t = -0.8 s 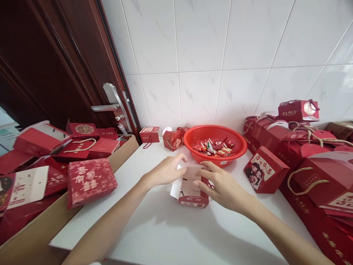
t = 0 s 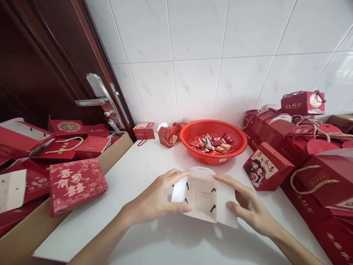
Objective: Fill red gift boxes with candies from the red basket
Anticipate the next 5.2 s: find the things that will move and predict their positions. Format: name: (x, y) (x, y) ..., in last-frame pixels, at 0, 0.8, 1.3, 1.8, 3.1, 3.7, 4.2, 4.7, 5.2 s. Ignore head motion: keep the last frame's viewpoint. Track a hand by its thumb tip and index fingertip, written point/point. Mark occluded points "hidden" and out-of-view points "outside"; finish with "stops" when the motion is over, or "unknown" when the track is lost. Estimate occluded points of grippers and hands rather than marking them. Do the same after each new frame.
small red gift box with cord handles: (201, 197) (203, 190) (199, 189) stops
handful of red wrapped candies: hidden hidden hidden hidden hidden hidden (222, 130) (230, 130) (229, 131)
left hand: (193, 206)/(192, 172) (194, 194)/(198, 161) (211, 159)/(215, 154) (212, 157)/(217, 153) (221, 134)/(221, 141) (203, 132)/(205, 121) (210, 127)/(210, 118) (208, 135)/(210, 128) (206, 127)/(206, 123)
right hand: (225, 200)/(214, 177) (226, 183)/(218, 171) (232, 125)/(230, 127) (228, 131)/(227, 131) (218, 144)/(218, 137) (226, 128)/(227, 130) (219, 128)/(222, 130) (229, 125)/(231, 126) (227, 125)/(230, 128)

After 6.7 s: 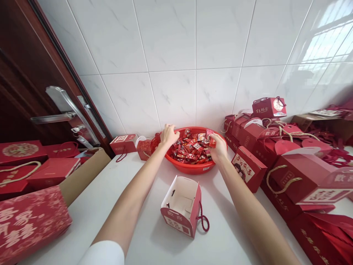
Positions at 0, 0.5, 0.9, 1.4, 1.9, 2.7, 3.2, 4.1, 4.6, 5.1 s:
left hand: (177, 133)/(177, 130) (170, 137)/(169, 134) (169, 123)/(170, 120) (197, 165)/(196, 164) (199, 166)/(196, 160) (197, 151)/(199, 150) (194, 141)/(195, 136) (193, 150)/(200, 148) (194, 165)/(199, 158) (198, 164)/(200, 165)

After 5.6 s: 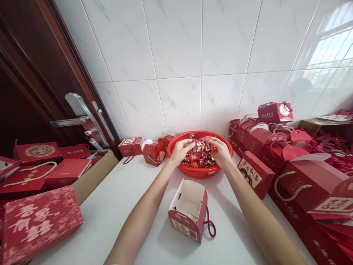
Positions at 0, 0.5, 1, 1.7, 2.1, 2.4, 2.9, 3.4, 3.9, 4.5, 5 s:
small red gift box with cord handles: (189, 211) (189, 211) (189, 211) (191, 207) (192, 210) (193, 210) (187, 206) (188, 203) (189, 205) (250, 244) outside
handful of red wrapped candies: (211, 145) (198, 150) (179, 188) (191, 204) (191, 204) hidden hidden hidden hidden hidden hidden
dark red snack packet: (193, 149) (189, 197) (187, 207) hidden hidden hidden hidden hidden hidden hidden hidden
left hand: (199, 144)/(196, 143) (191, 180)/(196, 172) (174, 196)/(178, 196) (179, 192)/(186, 186) (187, 211)/(192, 196) (189, 215)/(184, 205) (185, 201)/(186, 187) (186, 204)/(184, 187) (190, 189)/(191, 173) (202, 213)/(209, 188) (212, 234)/(215, 230)
right hand: (208, 141)/(211, 141) (201, 147)/(199, 143) (184, 186)/(175, 186) (193, 188)/(188, 188) (204, 197)/(196, 190) (198, 195)/(188, 192) (198, 196)/(197, 195) (205, 207)/(206, 206) (208, 174)/(209, 168) (298, 187)/(289, 194) outside

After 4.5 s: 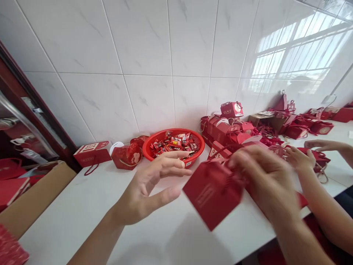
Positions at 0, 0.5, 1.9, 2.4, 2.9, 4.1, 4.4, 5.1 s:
small red gift box with cord handles: (213, 193) (289, 125) (254, 133) (260, 132) stops
red floral gift box with gold characters: (10, 249) (10, 249) (10, 249) (53, 227) (73, 216) (173, 195) (176, 192) (176, 196)
left hand: (181, 189)/(186, 170) (191, 210)/(193, 207) (169, 217)/(171, 216) unknown
right hand: (239, 154)/(237, 160) (301, 91)/(302, 94) (252, 135)/(257, 126) unknown

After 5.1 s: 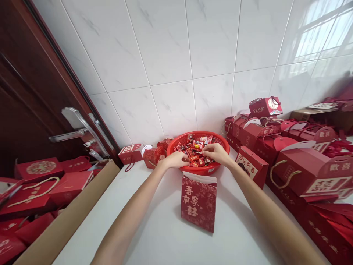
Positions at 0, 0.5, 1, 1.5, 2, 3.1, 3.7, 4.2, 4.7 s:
small bunch of colorful wrapped candies: hidden hidden (190, 148) (195, 151) (202, 154) (198, 147) stops
left hand: (190, 164)/(191, 165) (190, 168)/(196, 165) (196, 153)/(195, 146) (194, 156)/(197, 153) (194, 168)/(197, 169) (198, 146)/(198, 144) (201, 148)/(199, 145) stops
right hand: (202, 153)/(202, 155) (200, 155)/(201, 156) (198, 153)/(199, 154) (198, 153)/(200, 152) (200, 152)/(201, 151) (199, 147)/(202, 144) (197, 146)/(199, 145) (198, 144)/(203, 145) (199, 144)/(206, 147)

